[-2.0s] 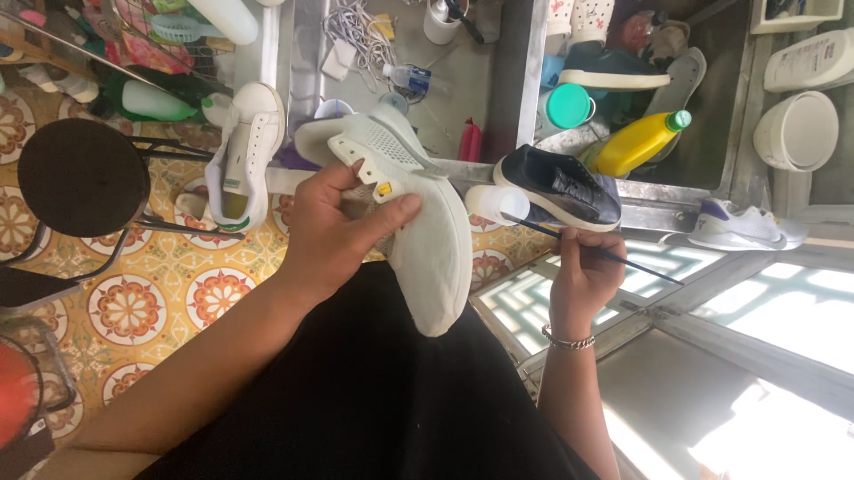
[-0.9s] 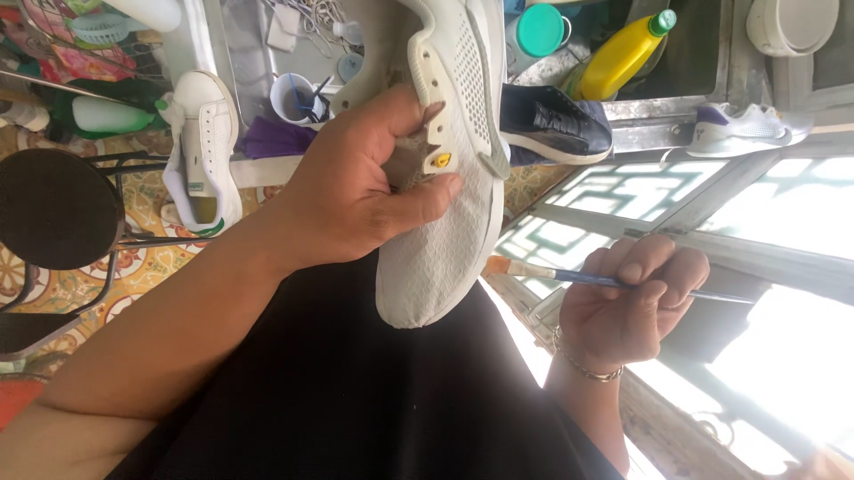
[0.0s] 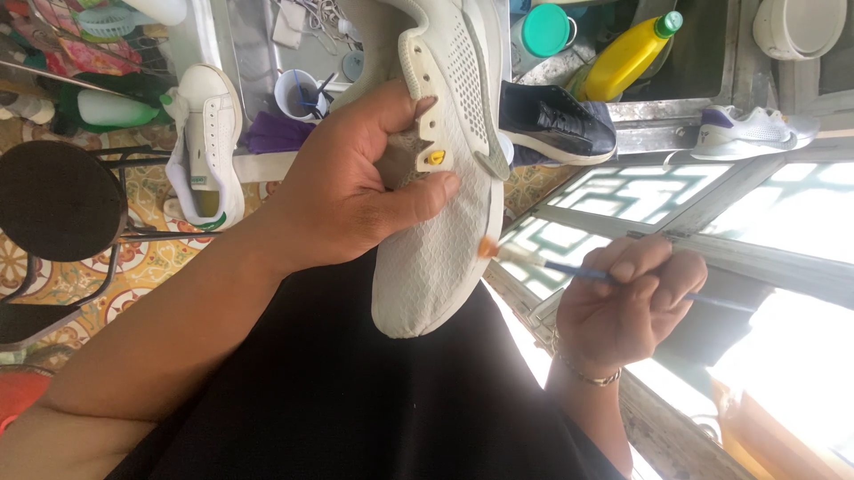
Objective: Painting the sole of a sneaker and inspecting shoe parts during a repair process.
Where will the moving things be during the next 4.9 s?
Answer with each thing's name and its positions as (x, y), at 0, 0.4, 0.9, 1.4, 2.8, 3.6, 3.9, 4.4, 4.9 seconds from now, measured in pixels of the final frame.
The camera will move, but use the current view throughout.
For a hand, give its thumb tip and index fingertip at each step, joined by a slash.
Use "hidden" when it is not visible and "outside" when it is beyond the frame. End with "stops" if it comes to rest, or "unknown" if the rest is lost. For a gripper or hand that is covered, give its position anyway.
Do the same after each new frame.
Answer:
white mesh sneaker with purple heel: (438, 140) (432, 135) (420, 131) (421, 142) (441, 144) (404, 158) (398, 156) (401, 158) (426, 160)
blue-handled paintbrush: (607, 277) (604, 285) (603, 325) (565, 317) (627, 268) (589, 192) (540, 175) (596, 184) (635, 219)
left hand: (453, 190)/(468, 127) (444, 170)/(456, 95) (429, 150)/(434, 90) (426, 161)/(441, 99) (432, 224)/(456, 180) (402, 183)/(412, 129) (401, 184)/(402, 123) (417, 192)/(418, 129) (437, 197)/(444, 124)
right hand: (648, 279)/(648, 299) (646, 289)/(647, 307) (629, 331)/(648, 344) (624, 315)/(641, 326) (663, 252)/(662, 272) (559, 168)/(576, 175) (511, 157)/(526, 165) (574, 159)/(588, 174) (641, 207)/(657, 217)

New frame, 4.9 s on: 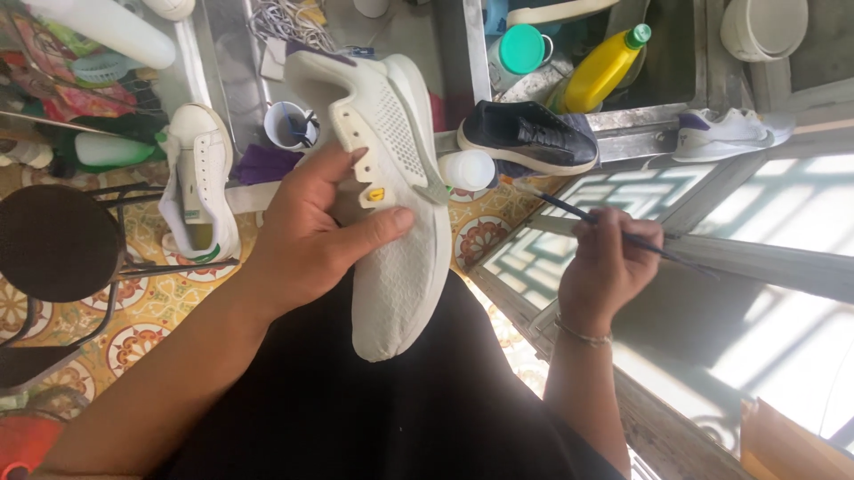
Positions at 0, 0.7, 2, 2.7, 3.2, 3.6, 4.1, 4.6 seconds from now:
white mesh sneaker with purple heel: (391, 187) (390, 175) (372, 166) (365, 185) (350, 181) (433, 159) (580, 70) (697, 82)
blue-handled paintbrush: (607, 227) (585, 260) (593, 290) (544, 242) (533, 255) (641, 266) (612, 137) hidden
left hand: (404, 220)/(406, 153) (419, 247)/(418, 204) (401, 238)/(398, 201) (367, 231)/(368, 157) (350, 220)/(357, 146) (427, 205)/(443, 180) (587, 86)/(606, 102) (565, 105)/(604, 99)
right hand: (611, 215)/(628, 223) (614, 254)/(622, 265) (597, 279)/(622, 295) (570, 234)/(578, 246) (543, 249)/(561, 256) (626, 243)/(643, 248) (617, 143)/(622, 111) (696, 128)/(681, 132)

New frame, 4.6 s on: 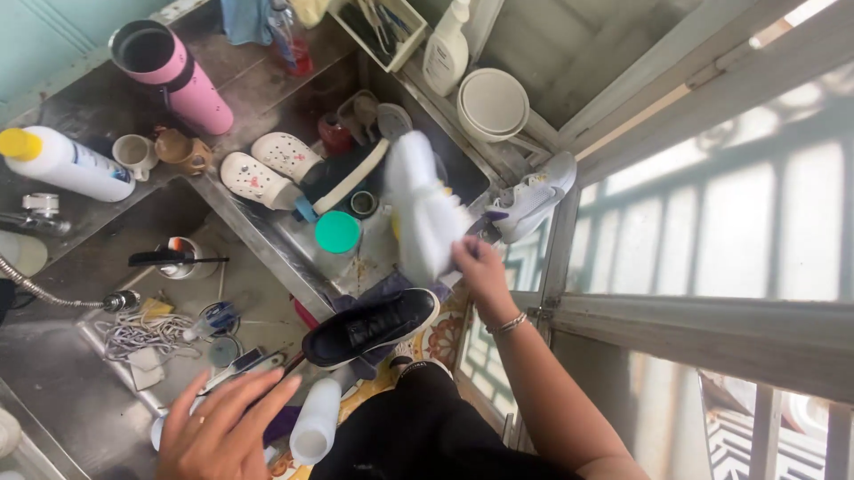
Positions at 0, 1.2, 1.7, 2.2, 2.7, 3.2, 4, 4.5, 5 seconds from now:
white mesh sneaker with purple heel: (423, 211) (528, 167) (527, 153) (519, 150) (476, 147) (476, 147) (416, 174) (421, 144) (428, 225)
blue-handled paintbrush: hidden (563, 166) (564, 160) (553, 173) (530, 163) (440, 216) (447, 181) (458, 137) (489, 229)
left hand: (254, 414)/(287, 379) outside/(233, 450) outside/(233, 448) outside/(240, 441) (252, 465)/(258, 429) (258, 473)/(263, 439) outside outside outside/(248, 475)
right hand: (450, 250)/(445, 256) (545, 187)/(540, 189) (550, 175)/(546, 175) (543, 173)/(540, 177) (517, 180)/(522, 181) (427, 214)/(433, 210) (432, 189)/(429, 183) (439, 148)/(437, 146) (463, 237)/(459, 237)

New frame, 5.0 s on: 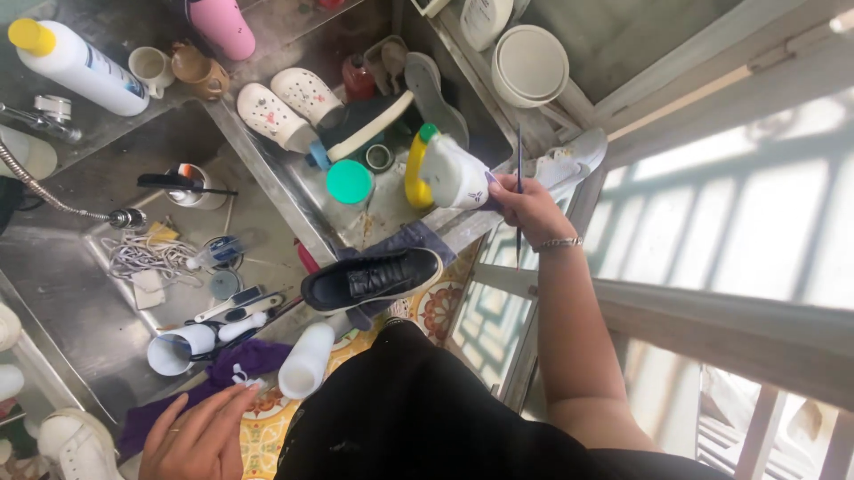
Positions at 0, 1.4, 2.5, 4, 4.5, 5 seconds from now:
white mesh sneaker with purple heel: (456, 173) (462, 222) (480, 217) (463, 257) stops
blue-handled paintbrush: (519, 187) (501, 241) (509, 256) hidden hidden hidden
white leather sneaker with green heel and loose sole: (77, 447) (77, 447) (77, 447) (77, 447) (129, 467) (154, 457)
left hand: (234, 418)/(249, 388) (223, 475)/(244, 444) (234, 472)/(258, 441) outside/(164, 463) outside outside
right hand: (492, 190)/(486, 191) (488, 266)/(491, 245) (492, 252)/(493, 244) (519, 234)/(528, 231) unknown

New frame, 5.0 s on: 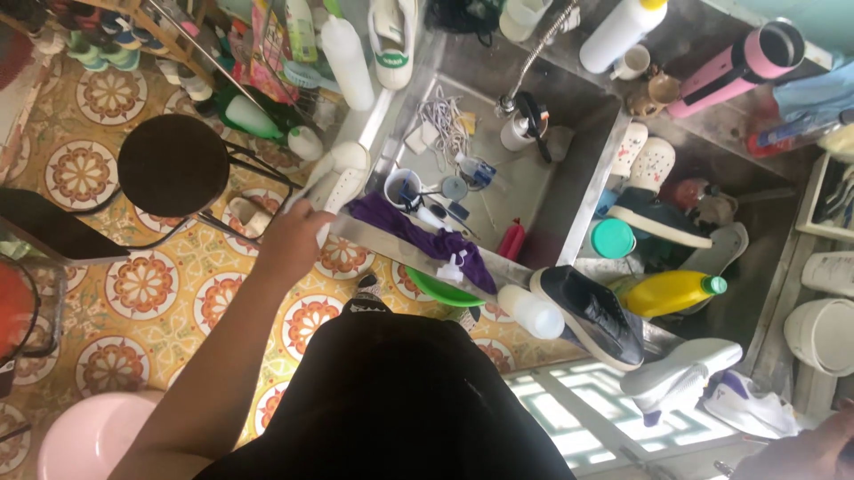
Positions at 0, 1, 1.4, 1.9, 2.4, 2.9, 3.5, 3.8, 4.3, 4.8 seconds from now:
blue-handled paintbrush: hidden (740, 468) (635, 398) (510, 315) (557, 349) (541, 365) (495, 332) (488, 307) (462, 282) (426, 254)
white leather sneaker with green heel and loose sole: (328, 191) (331, 201) (327, 208) (413, 308) (426, 380) (418, 407) (398, 387) (389, 356) (358, 285) (341, 271)
left hand: (319, 236)/(332, 218) (308, 211)/(300, 186) (290, 210)/(294, 201) (345, 305)/(366, 275) (417, 401)/(423, 339) (495, 414)/(514, 346) (462, 436)/(450, 367) (434, 356)/(389, 338) (342, 246)/(368, 191) (307, 232)/(337, 197)
right hand: outside (714, 421)/(716, 415) (566, 396)/(573, 388) (493, 304)/(505, 278) (530, 327)/(507, 312) (523, 349)/(501, 330) (485, 334)/(485, 309) (473, 303)/(474, 283) (431, 260)/(447, 233) (360, 266)/(396, 240)

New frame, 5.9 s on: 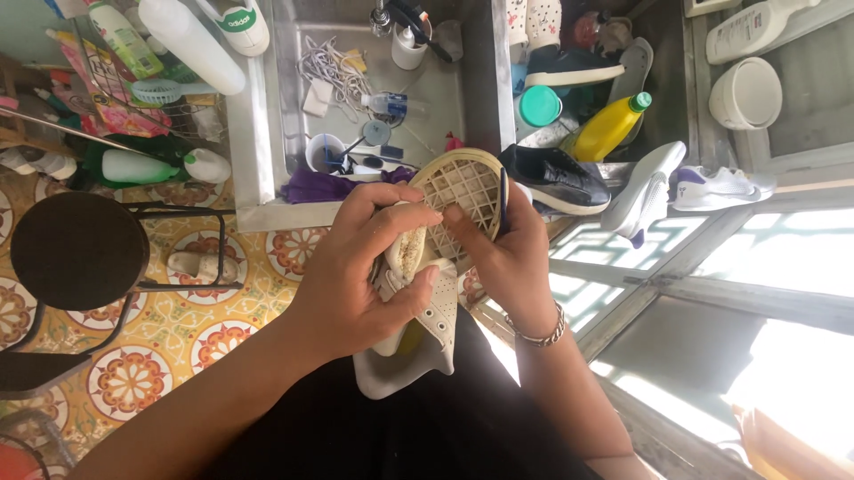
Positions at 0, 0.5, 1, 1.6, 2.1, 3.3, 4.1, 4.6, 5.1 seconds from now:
blue-handled paintbrush: (503, 200) (564, 161) (543, 176) (568, 204) (563, 180) (374, 223) (350, 225) (348, 228) (332, 242)
white leather sneaker with green heel and loose sole: (430, 273) (449, 278) (448, 276) (440, 278) (431, 280) (355, 260) (332, 269) (326, 266) (322, 273)
left hand: (430, 277)/(432, 216) (471, 284)/(475, 222) (474, 293)/(485, 232) (466, 295)/(474, 234) (460, 293)/(465, 229) (319, 206)/(326, 155) (304, 219)/(326, 190) (311, 253)/(319, 229) (319, 277)/(327, 245)
right hand: (452, 209)/(459, 183) (491, 167)/(498, 144) (511, 174)/(505, 151) (500, 180)/(505, 162) (511, 184)/(506, 147) (338, 260)/(367, 154) (323, 262)/(343, 161) (328, 269)/(338, 166) (317, 282)/(317, 173)

